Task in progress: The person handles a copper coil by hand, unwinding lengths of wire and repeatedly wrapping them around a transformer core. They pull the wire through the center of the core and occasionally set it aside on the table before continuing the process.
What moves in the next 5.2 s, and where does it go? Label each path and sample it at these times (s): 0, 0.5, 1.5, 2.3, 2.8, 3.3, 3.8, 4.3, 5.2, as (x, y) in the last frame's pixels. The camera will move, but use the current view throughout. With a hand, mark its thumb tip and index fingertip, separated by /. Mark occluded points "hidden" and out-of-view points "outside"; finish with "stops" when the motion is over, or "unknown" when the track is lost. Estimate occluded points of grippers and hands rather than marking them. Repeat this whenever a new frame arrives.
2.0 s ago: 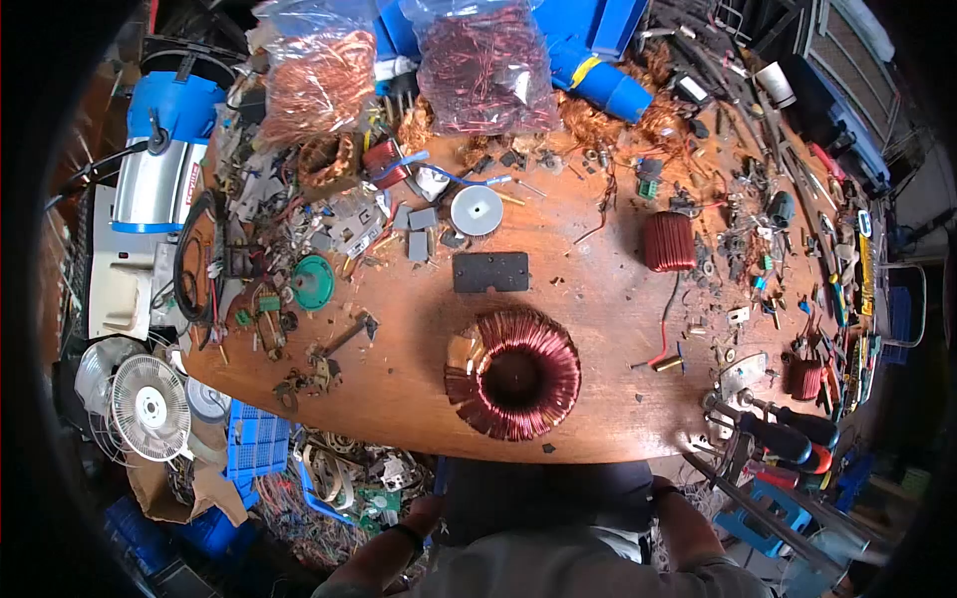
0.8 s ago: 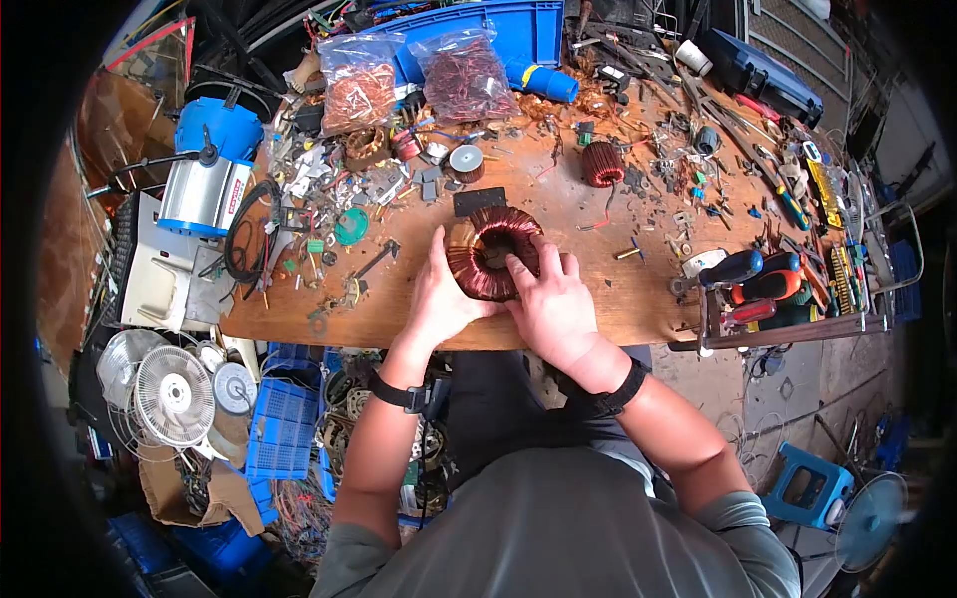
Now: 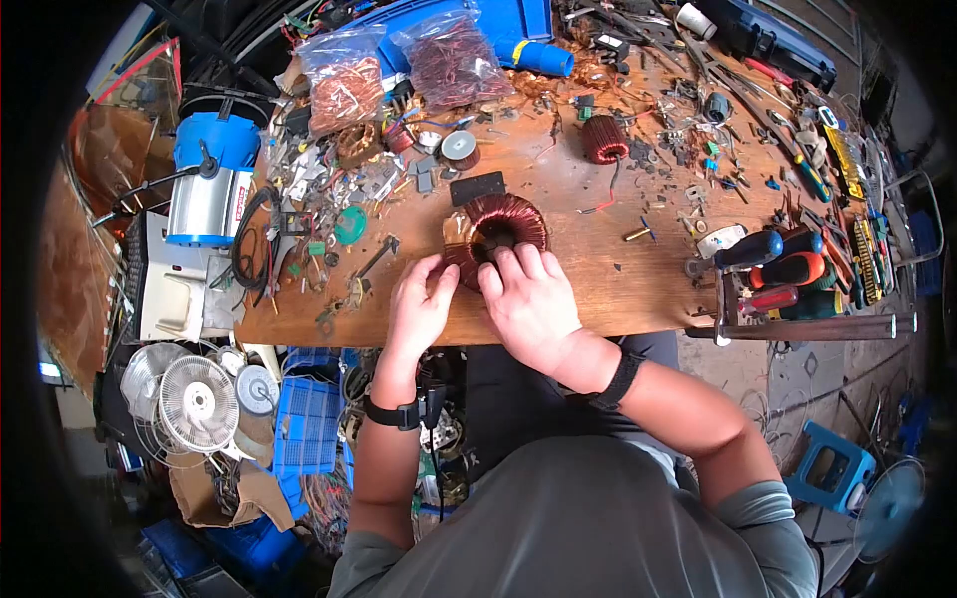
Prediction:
large toroidal copper coil: (496, 239) (500, 232) (498, 241) (496, 239) (492, 242) (500, 254) (497, 258) (512, 254) (490, 264)
thin copper wire strand: hidden hidden hidden (533, 248) (542, 244) (529, 250) (534, 254) (465, 250) (454, 251)
left hand: (453, 270)/(440, 258) (475, 262)/(461, 246) (512, 283)/(465, 215) (511, 272)/(473, 199) (517, 266)/(473, 206) (525, 288)/(459, 226) (480, 289)/(445, 232) (462, 262)/(458, 252) (443, 244)/(439, 250)
right hand: (492, 297)/(492, 272) (488, 281)/(497, 261) (595, 191)/(588, 194) (543, 268)/(555, 269) (564, 256)/(570, 234) (537, 253)/(544, 251) (538, 259)/(535, 257) (517, 261)/(511, 261) (476, 239)/(474, 235)

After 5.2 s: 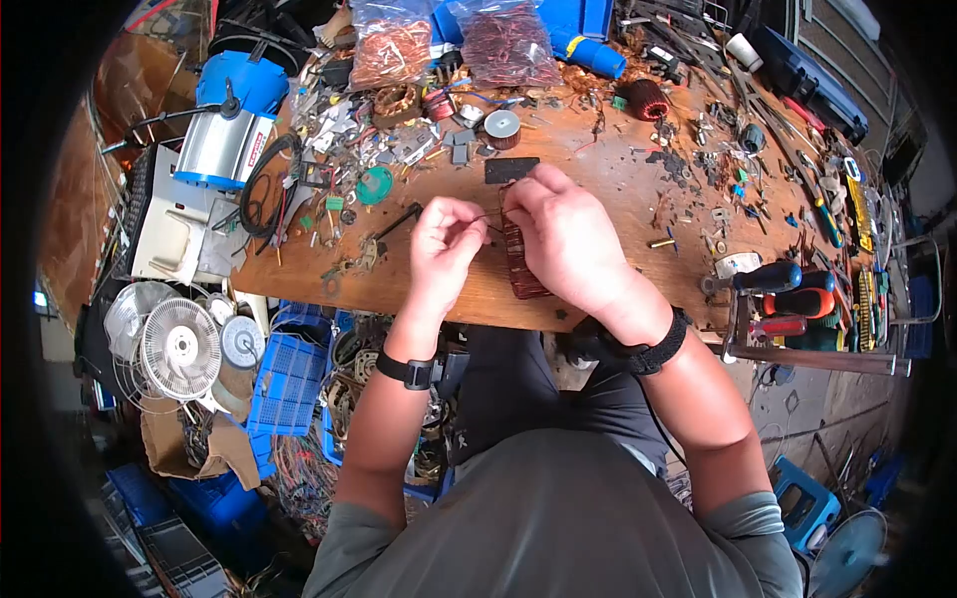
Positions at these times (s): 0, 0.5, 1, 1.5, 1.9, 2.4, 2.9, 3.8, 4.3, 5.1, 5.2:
thin copper wire strand: (493, 226) (495, 206) (495, 209) (520, 182) (591, 241) (444, 214) (496, 221) (585, 237) (497, 192) (617, 232) (608, 247)
left hand: (481, 217)/(477, 223) (481, 201)/(465, 218) (460, 214)/(454, 224) (430, 169)/(427, 145) (501, 252)/(509, 240) (407, 222)/(419, 218) (418, 197)/(412, 142) (427, 245)/(437, 243) (464, 189)/(484, 148) (349, 206)/(334, 171) (411, 274)/(403, 253)
right hand: (521, 218)/(520, 213) (521, 213)/(520, 205) (529, 207)/(531, 204) (556, 183)/(557, 181) (599, 226)/(592, 228) (615, 219)/(626, 201) (540, 138)/(530, 144) (609, 219)/(599, 223) (526, 228)/(528, 175) (658, 192)/(643, 194) (650, 214)/(641, 216)

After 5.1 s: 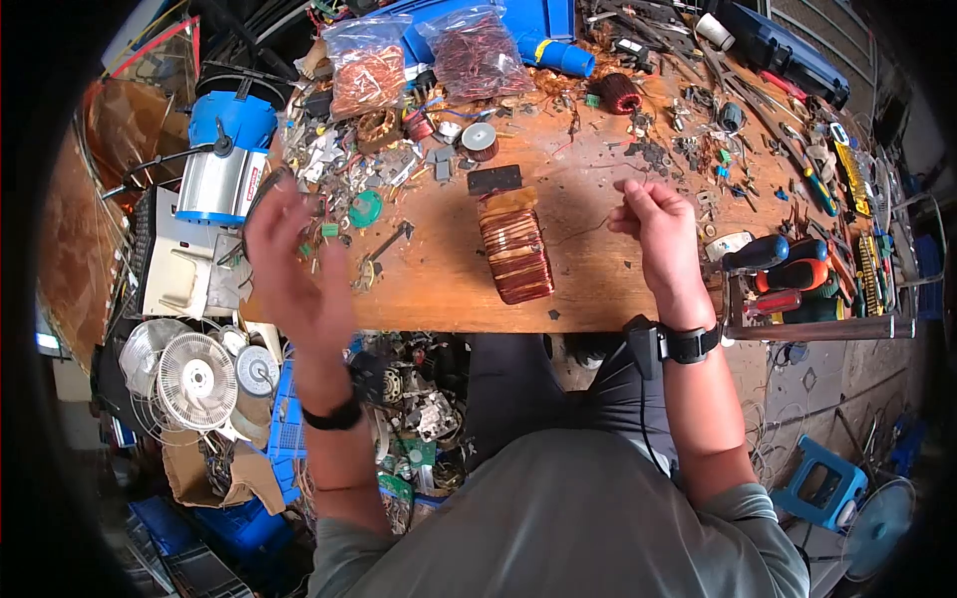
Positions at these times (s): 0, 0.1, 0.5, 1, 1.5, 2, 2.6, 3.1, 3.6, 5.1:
thin copper wire strand: (595, 227) (590, 244) (565, 249) (585, 221) (471, 211) (573, 221) (492, 193) (612, 254) (621, 247) (559, 246)
left hand: (329, 232)/(311, 203) (401, 289)/(392, 271) (477, 262)/(480, 255) (421, 241)/(419, 221) (449, 204)/(460, 175) (455, 255)/(459, 258) (476, 202)/(474, 168) (288, 180)/(294, 172) (401, 300)/(387, 278) (492, 253)/(505, 242)
right hand: (630, 183)/(616, 187) (628, 206)/(619, 209) (578, 227)/(572, 226) (651, 174)/(648, 166) (545, 229)/(580, 131) (592, 173)/(586, 183) (519, 208)/(519, 185) (640, 172)/(637, 173) (638, 221)/(635, 232) (570, 233)/(567, 231)

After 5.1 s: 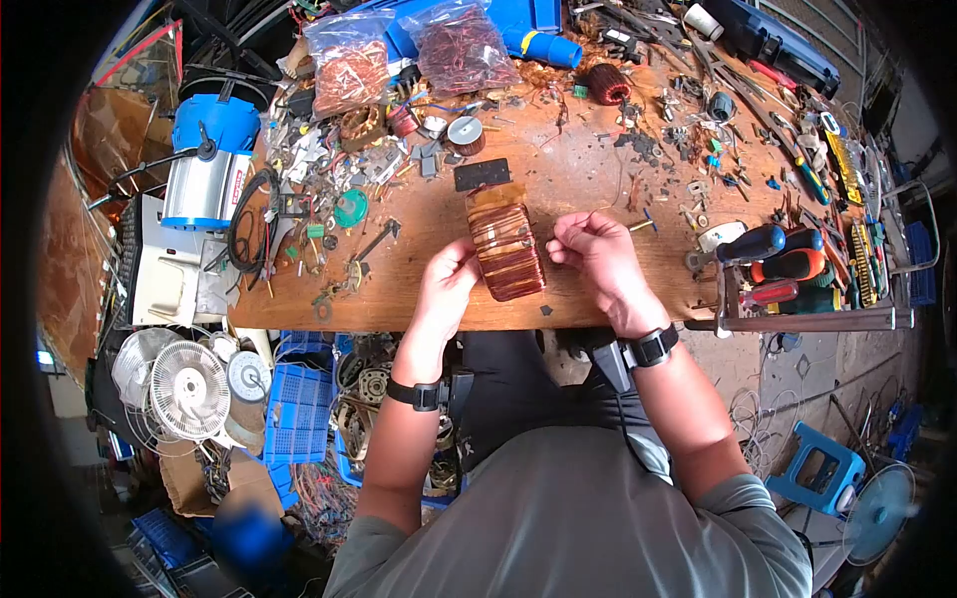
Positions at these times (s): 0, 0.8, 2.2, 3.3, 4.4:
thin copper wire strand: (550, 241) (558, 188) (529, 217) (432, 242) (526, 237)
left hand: (481, 249)/(494, 238) (436, 243)/(446, 251) (451, 246)/(449, 243) (358, 251)/(353, 244) (313, 234)/(311, 224)
right hand: (561, 226)/(558, 224) (611, 167)/(596, 146) (526, 212)/(533, 216) (577, 196)/(588, 186) (550, 239)/(545, 222)

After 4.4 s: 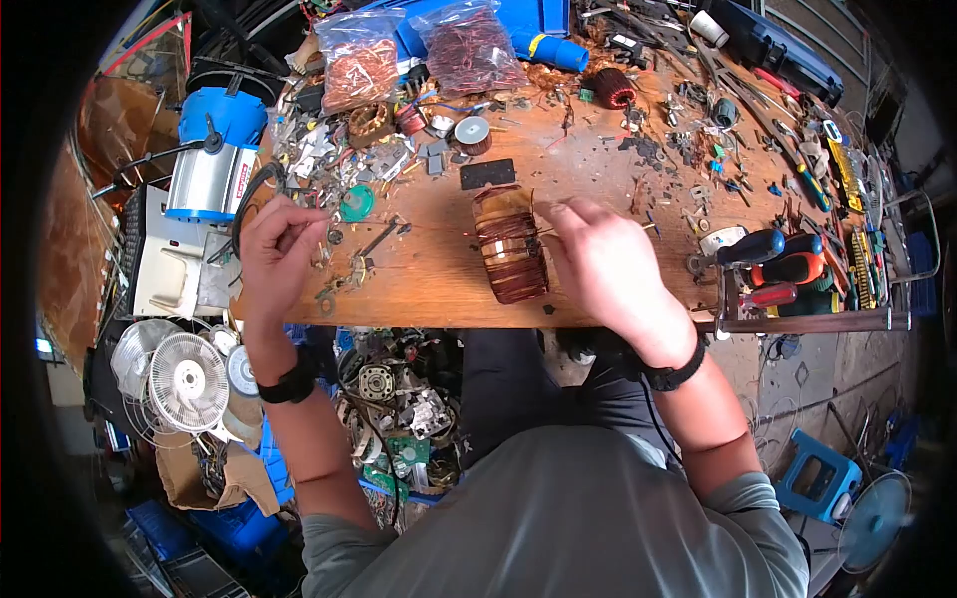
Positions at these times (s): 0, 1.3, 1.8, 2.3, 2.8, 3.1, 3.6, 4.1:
large toroidal copper coil: (510, 245) (510, 245) (509, 232) (507, 235) (507, 239) (503, 226) stops
thin copper wire strand: (531, 235) (465, 235) (604, 225) (582, 196) (543, 224) (601, 181) (558, 173) (553, 141)
left hand: (321, 226)/(319, 216) (366, 263)/(341, 229) (513, 256)/(413, 171) (511, 266)/(456, 167) (507, 274)/(453, 180) (501, 240)/(431, 167) (504, 240)/(450, 169) (504, 237)/(482, 189)
right hand: (555, 237)/(550, 220) (558, 229)/(550, 211) (650, 220)/(650, 219) (634, 196)/(625, 187) (560, 225)/(561, 213) (674, 171)/(675, 179) (596, 175)/(593, 173) (622, 176)/(608, 124)

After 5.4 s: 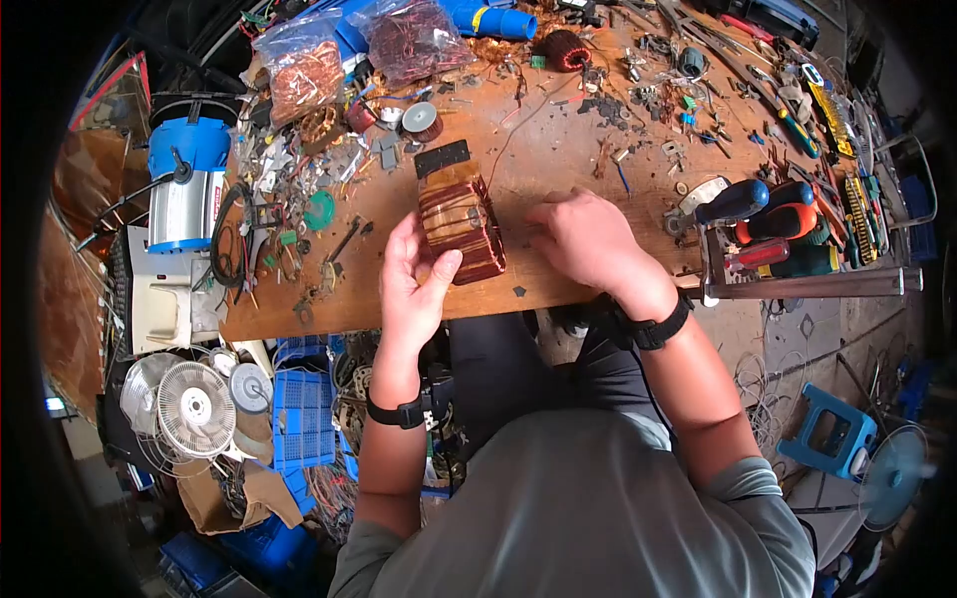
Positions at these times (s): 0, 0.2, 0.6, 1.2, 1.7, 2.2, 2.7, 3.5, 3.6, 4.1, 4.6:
thin copper wire strand: (508, 142) (507, 218) (502, 216) (504, 207) (490, 210) (494, 223) (521, 200) (512, 208) (511, 207) (496, 211) (495, 174)
left hand: (454, 250)/(423, 208) (454, 251)/(424, 209) (452, 247)/(430, 205) (440, 245)/(439, 218) (441, 246)/(445, 213) (421, 242)/(436, 213) (423, 251)/(436, 226) (402, 211)/(431, 202) (401, 219)/(426, 210) (410, 209)/(437, 210) (412, 223)/(417, 229)
right hand: (542, 240)/(537, 221) (544, 224)/(546, 221) (521, 224)/(518, 219) (523, 222)/(515, 216) (495, 216)/(491, 211) (501, 236)/(501, 231) (535, 200)/(538, 197) (521, 214)/(520, 207) (521, 210)/(520, 205) (503, 220)/(503, 214) (483, 272)/(495, 220)

